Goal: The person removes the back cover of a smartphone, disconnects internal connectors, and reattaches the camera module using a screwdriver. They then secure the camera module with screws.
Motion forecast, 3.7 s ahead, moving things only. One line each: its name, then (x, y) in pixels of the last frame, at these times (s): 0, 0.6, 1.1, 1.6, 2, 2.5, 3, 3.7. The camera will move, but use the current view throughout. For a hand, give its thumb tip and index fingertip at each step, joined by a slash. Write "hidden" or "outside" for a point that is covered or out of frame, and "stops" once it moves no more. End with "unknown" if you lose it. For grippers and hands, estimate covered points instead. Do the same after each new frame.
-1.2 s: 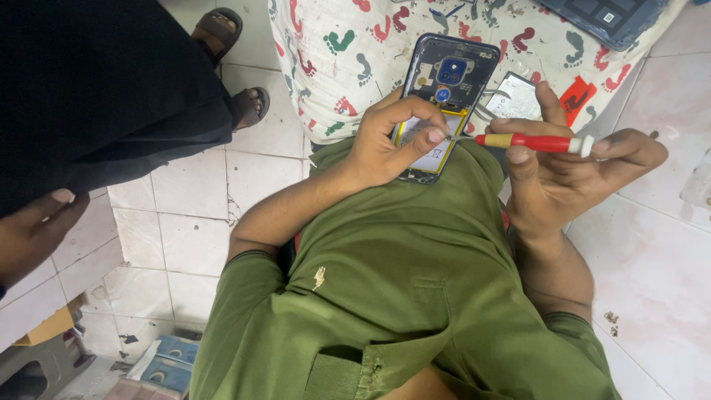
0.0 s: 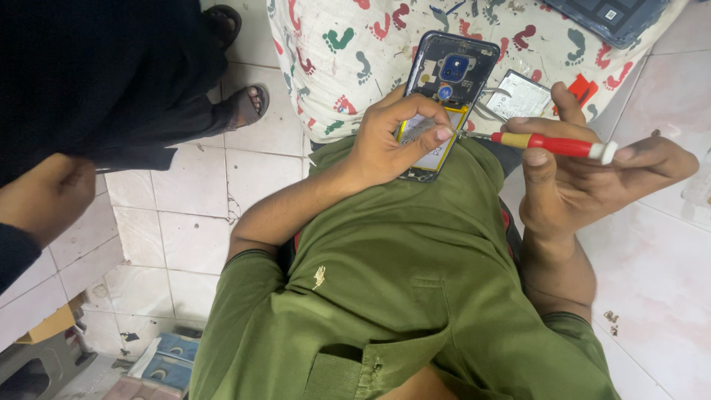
red and yellow screwdriver: (541, 143) (539, 142) (539, 134) (532, 135) (508, 128) (502, 142) (488, 141) (496, 129)
left hand: (445, 131)/(442, 124) (445, 128)/(443, 124) (447, 128)/(444, 122) (438, 114)/(417, 40) (432, 110)/(422, 44) (437, 115)/(433, 55) (434, 107)/(437, 43) (438, 103)/(435, 45)
right hand: (533, 137)/(592, 117) (529, 142)/(597, 153) (524, 138)/(612, 135) (516, 140)/(600, 148) (487, 132)/(570, 144) (463, 138)/(558, 150) (465, 131)/(532, 155) (471, 117)/(548, 145)

